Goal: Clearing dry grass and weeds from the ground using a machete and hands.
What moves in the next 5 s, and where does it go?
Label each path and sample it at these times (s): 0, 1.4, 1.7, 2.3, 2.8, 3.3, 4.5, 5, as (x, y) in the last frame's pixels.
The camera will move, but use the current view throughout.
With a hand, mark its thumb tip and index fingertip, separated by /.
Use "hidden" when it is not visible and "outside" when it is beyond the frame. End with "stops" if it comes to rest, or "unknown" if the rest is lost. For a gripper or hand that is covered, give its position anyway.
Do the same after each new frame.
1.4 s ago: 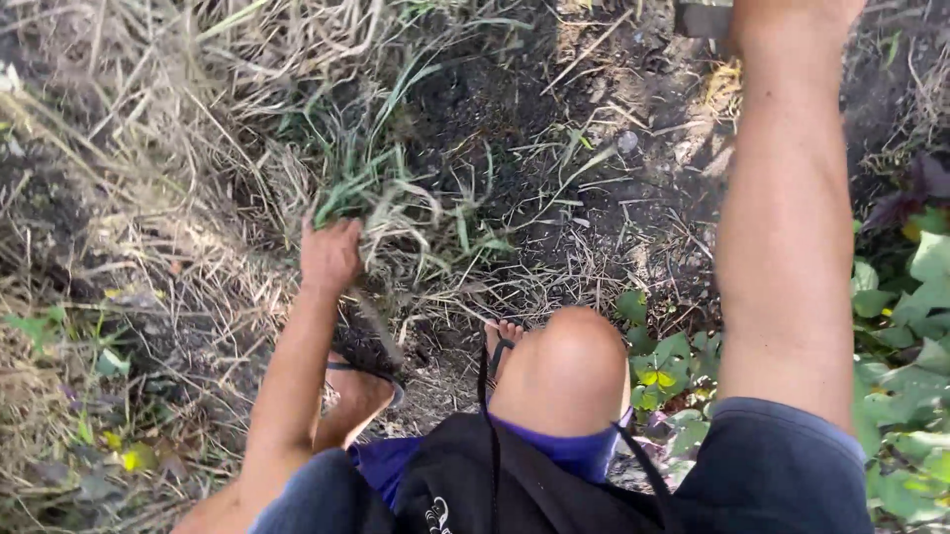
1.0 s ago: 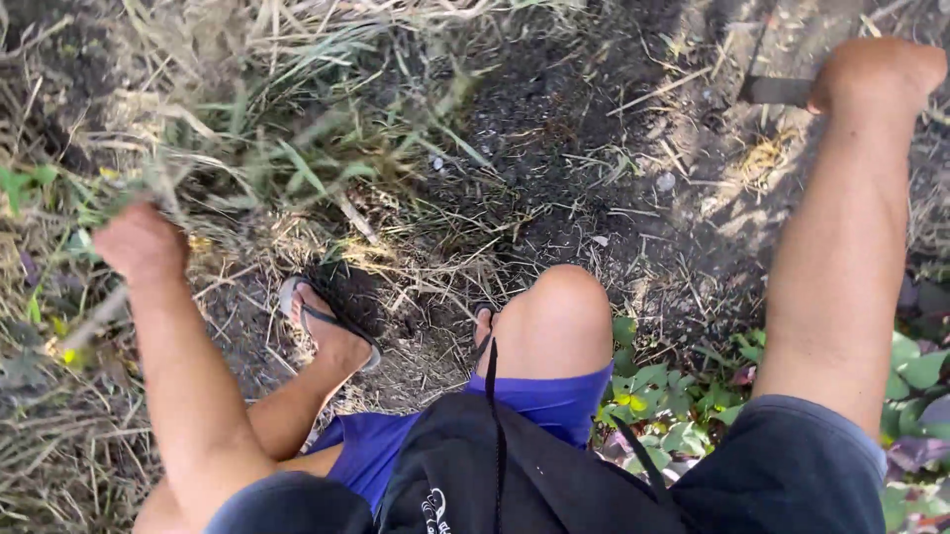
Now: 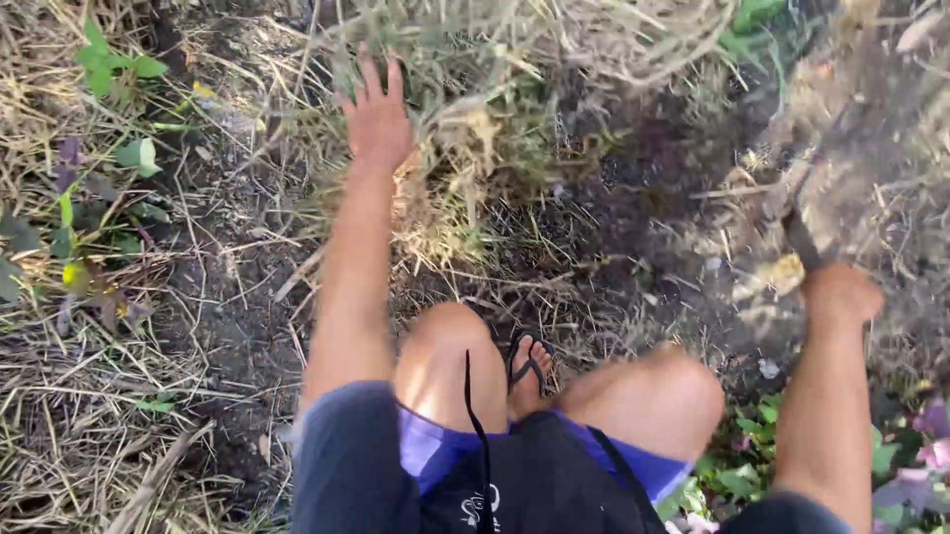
machete with black handle: (802, 240) (636, 147) (642, 148) (643, 179) (646, 218) (670, 227) (786, 222) (784, 176)
large bunch of green and dry grass: (438, 96) outside outside outside hidden hidden hidden hidden
bunch of dry stalks and green weeds: hidden (463, 108) (463, 108) (463, 108) (463, 108) (415, 99) (487, 121) (483, 120)
left hand: (433, 125)/(405, 60) outside unknown
right hand: (817, 281)/(833, 287) (653, 162)/(681, 132) (662, 158)/(685, 137) (661, 205)/(682, 202) (655, 250)/(673, 245) (694, 258)/(707, 243) (806, 242)/(827, 238) (816, 208)/(828, 206)

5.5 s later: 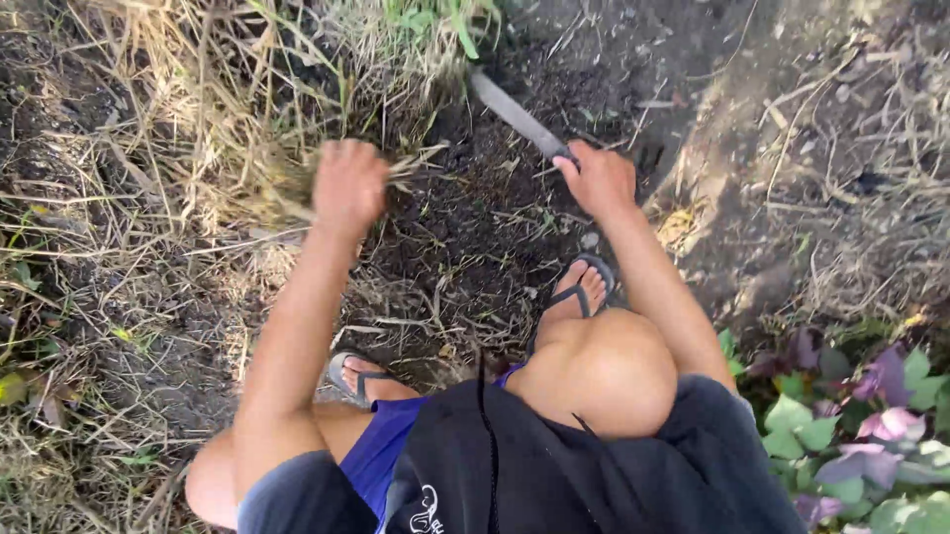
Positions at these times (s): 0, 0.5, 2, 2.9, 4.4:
machete with black handle: (522, 120) (613, 121) (489, 84) (455, 84) (392, 148)
bunch of dry stalks and green weeds: (275, 133) (309, 107) (280, 85) (144, 150) (143, 146)
left hand: (369, 170)/(368, 175) (422, 100)/(419, 90) (381, 48)/(406, 13) (175, 207)/(117, 155) (190, 159)/(125, 126)
right hand: (555, 163)/(572, 160) (657, 143)/(667, 129) (529, 103)/(543, 97) (505, 101)/(519, 95) (431, 144)/(444, 134)

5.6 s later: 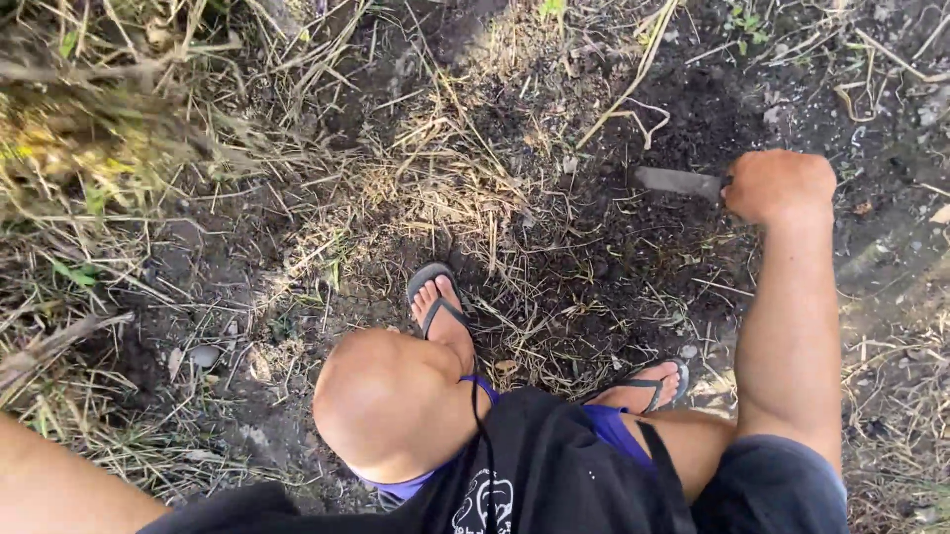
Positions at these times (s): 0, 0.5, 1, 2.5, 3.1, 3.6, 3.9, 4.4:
machete with black handle: (686, 184) (684, 189) (714, 194) (802, 306) (869, 300) (861, 310) (882, 295) (888, 159)
small clump of dry grass and twigs: (453, 171) (453, 171) (465, 162) (672, 281) (677, 187) (623, 86) (614, 111) (655, 52)
right hand: (734, 193)/(744, 186) (721, 205)/(747, 201) (759, 223)/(786, 214) (856, 326)/(868, 325) (898, 342)/(917, 342) (876, 352)/(888, 359) (897, 338)/(910, 344) (909, 198)/(927, 197)

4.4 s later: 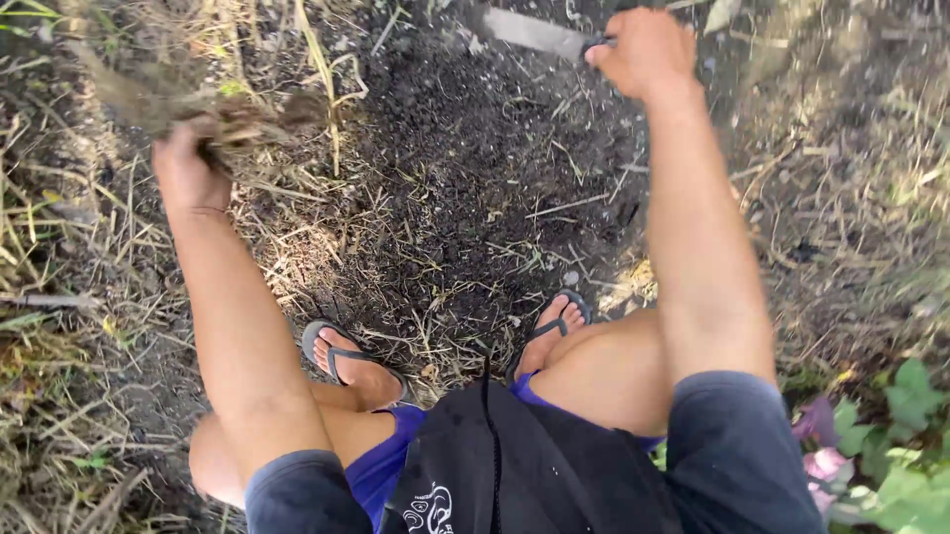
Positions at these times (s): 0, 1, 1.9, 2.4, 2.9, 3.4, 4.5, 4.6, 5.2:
machete with black handle: (549, 37) (445, 69) (526, 43) (528, 74) (466, 55) (399, 46) outside outside outside
small clump of dry grass and twigs: (223, 122) (336, 48) outside outside (278, 44) outside outside outside (247, 106)
left hand: (222, 126)/(215, 107) (372, 52)/(383, 28) (314, 8)/outside outside (265, 45)/(252, 35) outside outside outside (260, 94)/(261, 99)
right hand: (590, 60)/(612, 45) (476, 117)/(490, 120) (534, 108)/(547, 107) (533, 122)/(545, 130) (494, 108)/(507, 108) (430, 100)/(442, 103) (396, 26)/(413, 26) (405, 21)/(420, 21) (359, 25)/(372, 6)

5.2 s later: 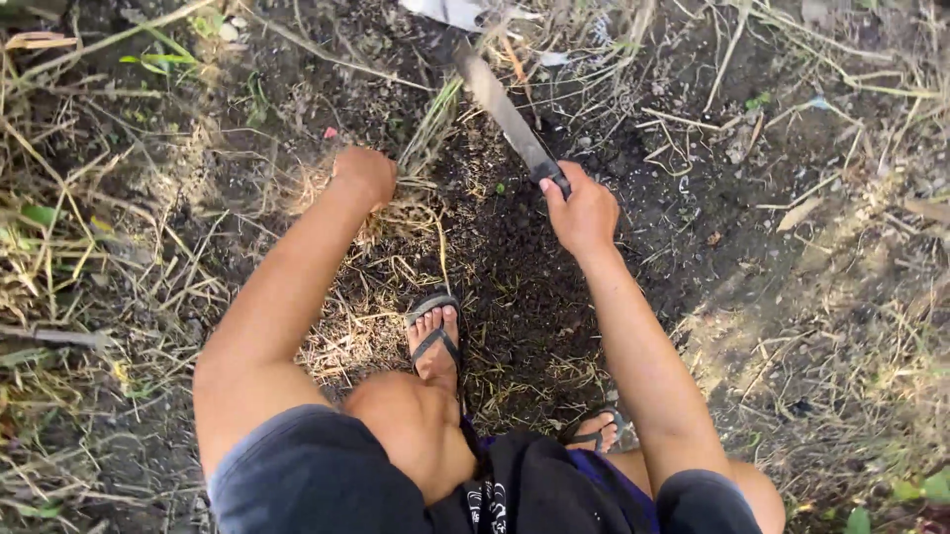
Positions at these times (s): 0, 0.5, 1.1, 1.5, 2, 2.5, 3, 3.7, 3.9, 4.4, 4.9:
machete with black handle: (514, 125) (500, 184) (621, 157) (519, 148) (451, 198) (390, 189) (339, 161) (361, 106) (360, 61) (323, 127) (316, 150)
small clump of dry grass and twigs: (364, 185) (352, 111) (411, 115) (246, 152) (329, 133) (246, 122) (183, 133) (229, 127) (167, 179) (241, 48) (258, 83)
left hand: (382, 179)/(376, 180) (360, 121)/(359, 112) (428, 61)/(419, 106) (233, 174)/(210, 167) (296, 160)/(297, 132) (213, 164)/(208, 156) (205, 185)/(195, 164) (216, 162)/(226, 171) (174, 218)/(166, 211) (252, 88)/(235, 42) (261, 118)/(269, 108)
right hand: (543, 184)/(556, 169) (546, 234)/(553, 210) (649, 231)/(653, 212) (538, 211)/(545, 191) (490, 247)/(493, 224) (430, 227)/(433, 204) (376, 201)/(382, 191) (416, 161)/(426, 141) (398, 109)/(408, 96) (357, 159)/(365, 161) (343, 160)/(353, 167)

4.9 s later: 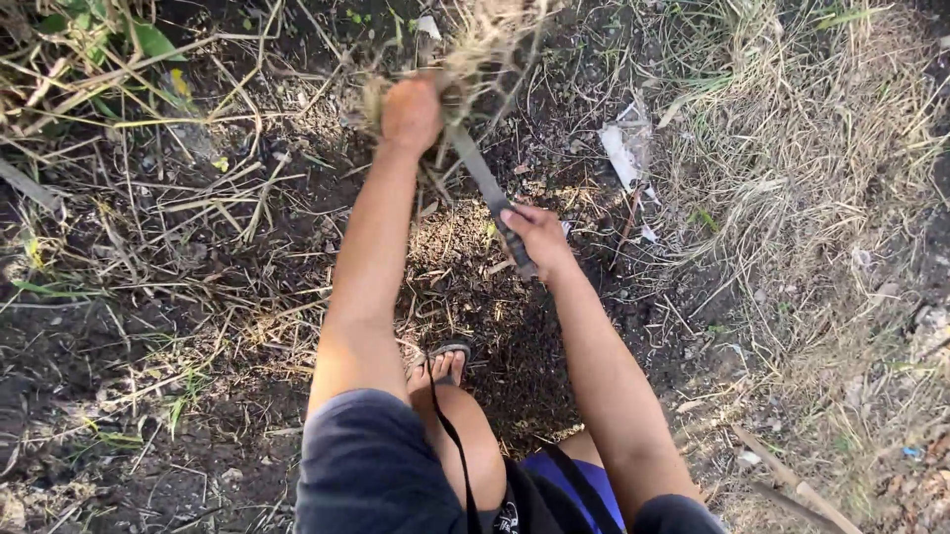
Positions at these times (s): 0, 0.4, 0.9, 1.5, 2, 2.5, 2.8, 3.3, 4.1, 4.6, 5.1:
machete with black handle: (484, 181) (482, 247) (563, 304) (626, 330) (693, 428) (721, 480) outside outside outside outside outside
small clump of dry grass and twigs: (445, 82) (355, 144) (293, 334) hidden hidden hidden hidden hidden hidden hidden hidden
left hand: (424, 107)/(433, 103) (373, 217)/(361, 164) (255, 373)/(261, 311) (58, 437)/outside (761, 442)/(788, 408) (806, 493)/(810, 463) outside/(764, 509) outside outside outside outside
right hand: (508, 207)/(501, 213) (512, 302)/(516, 289) (587, 359)/(594, 341) (642, 385)/(652, 365) (702, 466)/(704, 439) (725, 513)/(719, 491) outside outside outside outside outside

